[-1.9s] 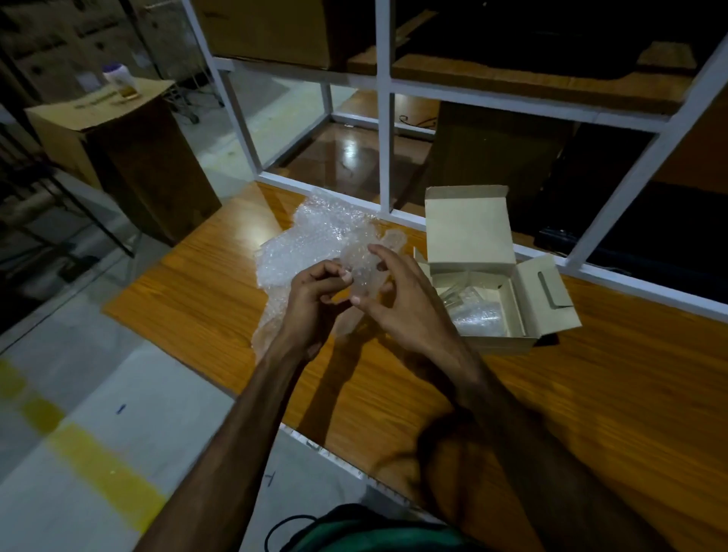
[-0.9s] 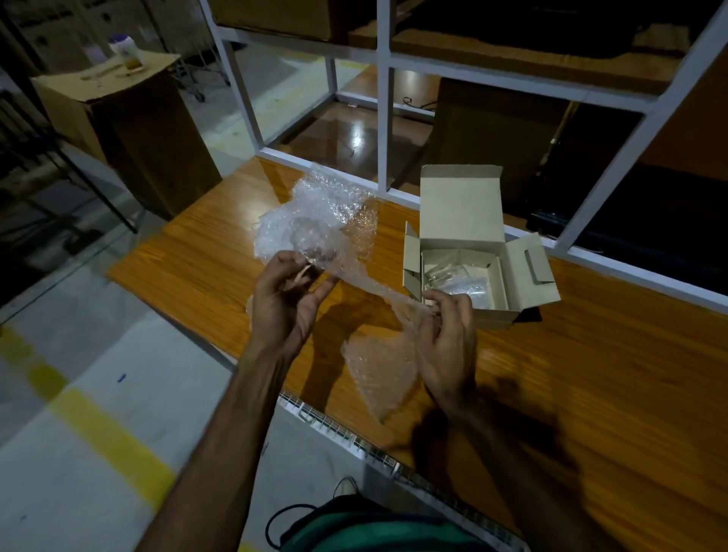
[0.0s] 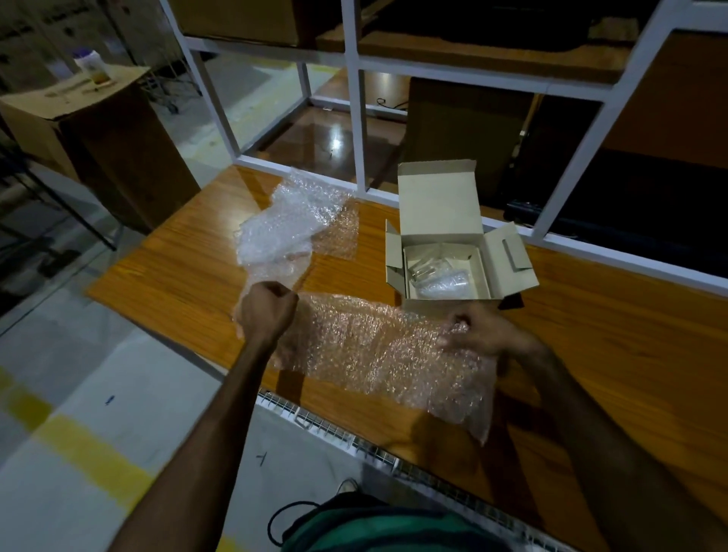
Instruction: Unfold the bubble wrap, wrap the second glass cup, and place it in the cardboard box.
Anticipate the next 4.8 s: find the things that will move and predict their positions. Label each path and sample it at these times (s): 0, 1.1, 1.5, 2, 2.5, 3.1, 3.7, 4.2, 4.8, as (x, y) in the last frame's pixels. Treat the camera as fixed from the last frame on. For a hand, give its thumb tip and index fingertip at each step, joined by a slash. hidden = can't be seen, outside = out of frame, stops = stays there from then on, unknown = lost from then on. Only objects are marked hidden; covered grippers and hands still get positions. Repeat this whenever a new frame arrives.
long bubble wrap strip: (383, 351) (396, 357) (398, 356) (399, 357) (391, 366) (381, 366) (372, 358) stops
clear glass cup: (428, 269) (428, 269) (430, 268) (426, 258) (400, 337) (383, 333) stops
left hand: (294, 294)/(297, 299) (374, 337)/(351, 318) (372, 339)/(355, 321) (369, 353)/(355, 328) (370, 354)/(355, 329) (331, 334)/(322, 323) (275, 332)/(270, 340) (281, 313)/(261, 311) (293, 348)/(263, 327)
right hand: (436, 343)/(441, 332) (447, 326)/(450, 322) (446, 251)/(450, 254) (439, 243)/(435, 242) (417, 335)/(407, 329) (392, 347)/(384, 339) (378, 345)/(382, 317) (377, 341)/(386, 308) (376, 340)/(385, 309)

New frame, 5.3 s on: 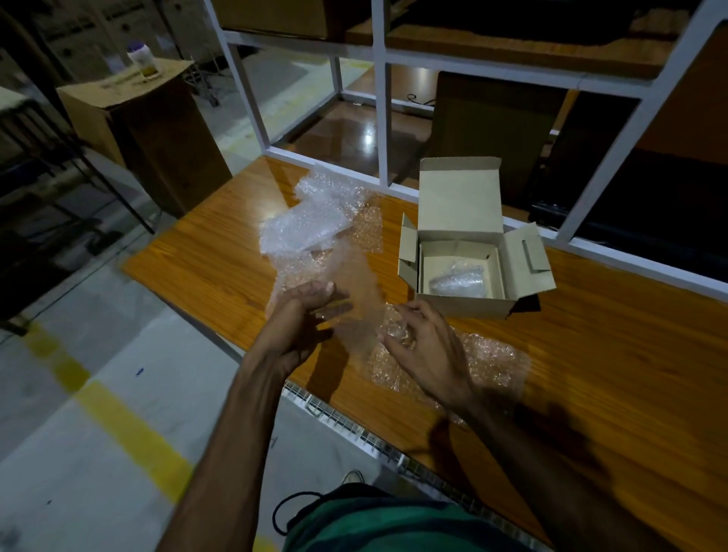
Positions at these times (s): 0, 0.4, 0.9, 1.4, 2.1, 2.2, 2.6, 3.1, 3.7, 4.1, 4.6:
long bubble wrap strip: (381, 341) (396, 340) (401, 359) (409, 364) (413, 369) (413, 369) (419, 377) (420, 380) (424, 376) (427, 373) (412, 361)
clear glass cup: (397, 328) (397, 330) (394, 331) (388, 332) (388, 331) (388, 332) (384, 330) (382, 330) (387, 330) stops
left hand: (339, 289)/(339, 298) (375, 314)/(373, 312) (392, 316)/(379, 311) (378, 302)/(387, 306) (388, 317)/(376, 301) (387, 315)/(377, 295) (377, 370)/(375, 321) (363, 352)/(363, 318) (386, 323)/(385, 306) stops
right hand: (381, 333)/(390, 303) (389, 337)/(402, 306) (400, 325)/(409, 290) (389, 313)/(387, 291) (384, 306)/(381, 287) (387, 308)/(385, 301) (393, 313)/(387, 315) (396, 319)/(385, 325) (417, 309)/(402, 310) (444, 357)/(461, 360) (414, 324)/(416, 315)

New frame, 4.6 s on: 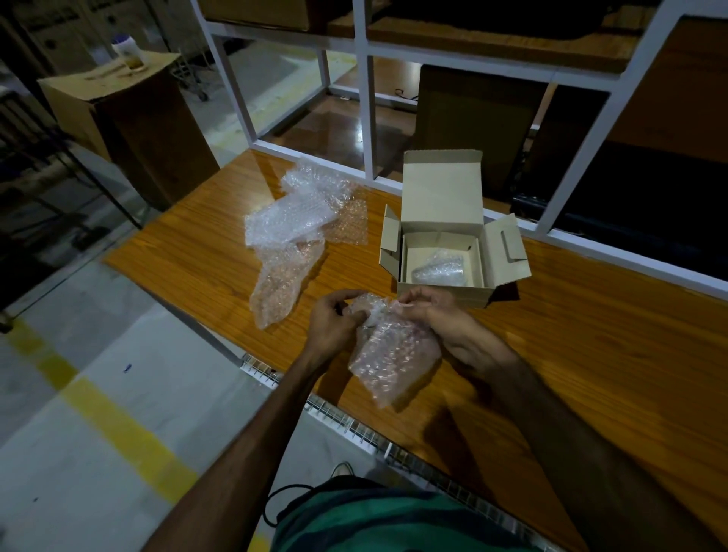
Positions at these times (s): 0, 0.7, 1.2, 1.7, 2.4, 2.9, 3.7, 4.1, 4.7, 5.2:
long bubble wrap strip: (392, 347) (376, 340) (372, 331) (367, 325) (369, 329) (369, 327) (366, 324) (366, 324) (369, 324) (373, 321)
left hand: (366, 310)/(364, 293) (383, 325)/(369, 289) (388, 354)/(358, 289) (357, 320)/(345, 297) (365, 310)/(351, 294) (365, 312)/(356, 306) (376, 325)/(366, 302) (376, 326)/(366, 297) (376, 330)/(373, 298) (376, 323)/(355, 287)
right hand: (394, 311)/(396, 303) (390, 304)/(374, 300) (374, 315)/(373, 319) (371, 327)/(380, 323) (370, 318)/(367, 317) (376, 311)/(378, 299) (375, 316)/(375, 301) (370, 315)/(372, 304) (376, 303)/(377, 295) (382, 304)/(368, 303)

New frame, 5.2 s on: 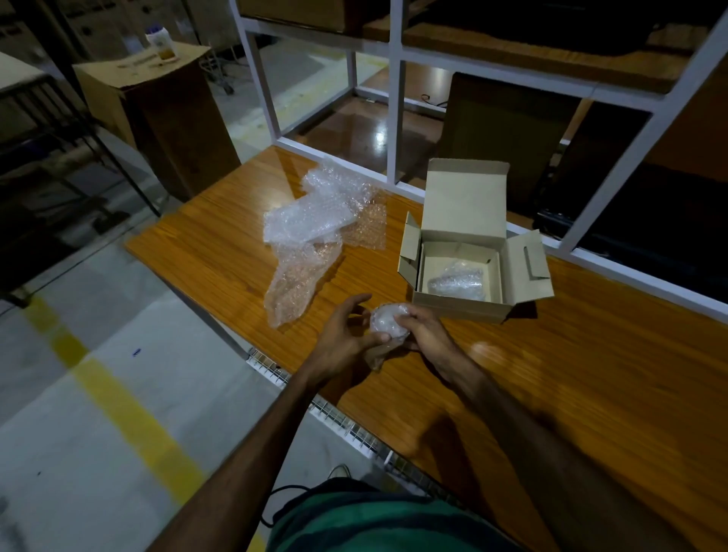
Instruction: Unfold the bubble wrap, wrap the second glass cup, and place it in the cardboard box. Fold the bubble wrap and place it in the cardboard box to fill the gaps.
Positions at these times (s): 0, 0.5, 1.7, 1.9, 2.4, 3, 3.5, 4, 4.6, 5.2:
long bubble wrap strip: (388, 329) (411, 315) (465, 239) (464, 250) (467, 259) (469, 260) (459, 257) stops
clear glass cup: (389, 326) (413, 314) (464, 239) (464, 250) (466, 260) (469, 261) (459, 259) stops
wide bubble wrap sheet: (299, 278) (299, 278) (299, 278) (299, 278) (299, 278) (299, 278) (299, 278) (309, 267) (307, 279) (320, 243)
left hand: (391, 332)/(372, 293) (405, 344)/(398, 297) (465, 251)/(457, 224) (459, 255)/(461, 231) (457, 268)/(464, 243) (456, 258)/(465, 238) (323, 299)/(323, 295) (284, 271)/(286, 258) (281, 290)/(260, 236) (264, 230)/(276, 229)
right hand: (398, 312)/(384, 310) (433, 299)/(422, 290) (481, 229)/(471, 215) (494, 246)/(486, 240) (464, 280)/(475, 276) (482, 274)/(487, 262) (416, 294)/(412, 292) (345, 285)/(343, 284) (317, 233)/(345, 258) (344, 208)/(353, 181)

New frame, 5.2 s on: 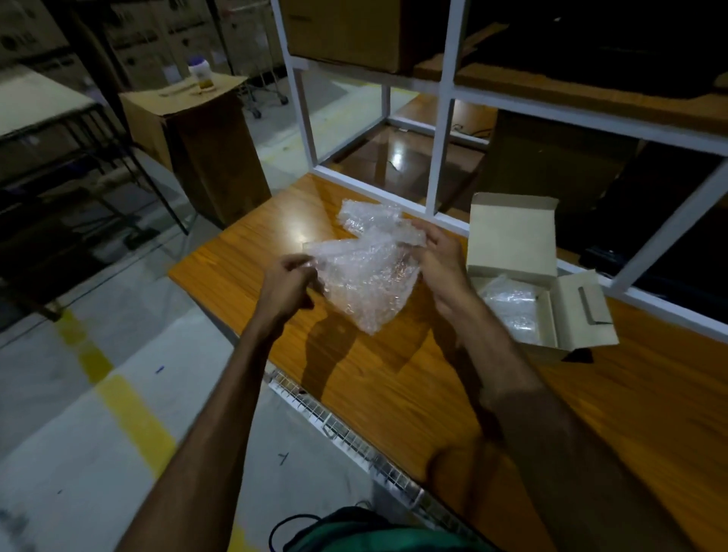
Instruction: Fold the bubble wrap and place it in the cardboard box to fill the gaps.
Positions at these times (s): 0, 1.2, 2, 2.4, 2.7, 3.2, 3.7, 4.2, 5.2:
wide bubble wrap sheet: (367, 279) (552, 341) (488, 352) (505, 367) (495, 371) (490, 394) (480, 405) (475, 420) (462, 392)
left hand: (317, 269)/(327, 266) (455, 285)/(456, 291) (380, 315)/(384, 322) (455, 349)/(447, 348) (456, 341)/(433, 317) (423, 358)/(425, 336) (432, 355)/(434, 358) (422, 391)/(428, 375) (425, 363)/(422, 357)
right hand: (397, 248)/(405, 220) (541, 277)/(537, 282) (523, 297)/(524, 299) (514, 311)/(507, 309) (523, 325)/(515, 323) (535, 366)/(529, 353) (528, 381)/(529, 370) (520, 377)/(504, 369) (493, 376)/(488, 374)

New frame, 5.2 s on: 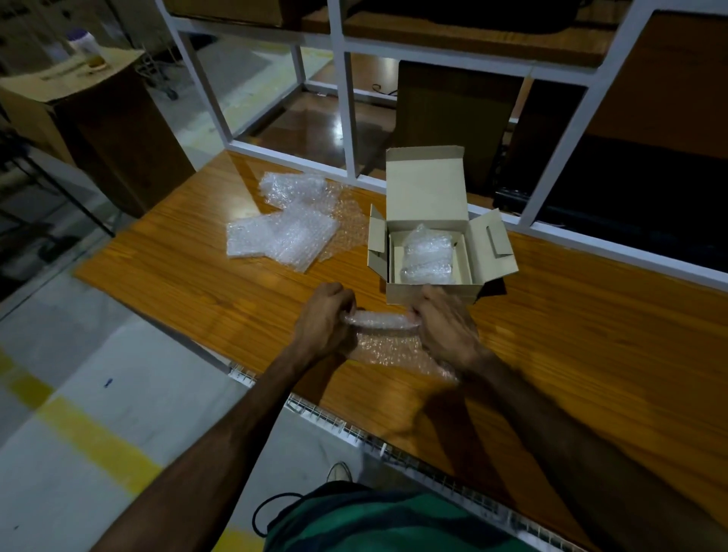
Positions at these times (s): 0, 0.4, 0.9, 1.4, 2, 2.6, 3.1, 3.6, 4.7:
wide bubble wrap sheet: (389, 338) (385, 339) (387, 342) (405, 344) (459, 238) (441, 225) (434, 225) (433, 228) (427, 230)
left hand: (354, 318)/(351, 313) (354, 338)/(351, 336) (360, 330)/(364, 315) (376, 341)/(373, 326) (427, 228)/(430, 215) (419, 227)/(422, 218) (417, 228)/(418, 205) (408, 227)/(409, 223) (407, 231)/(408, 227)
right hand: (417, 319)/(412, 318) (412, 356)/(416, 351) (404, 343)/(403, 334) (421, 335)/(420, 333) (480, 241)/(480, 229) (445, 230)/(458, 223) (442, 233)/(448, 231) (451, 228)/(454, 224) (437, 224)/(440, 227)

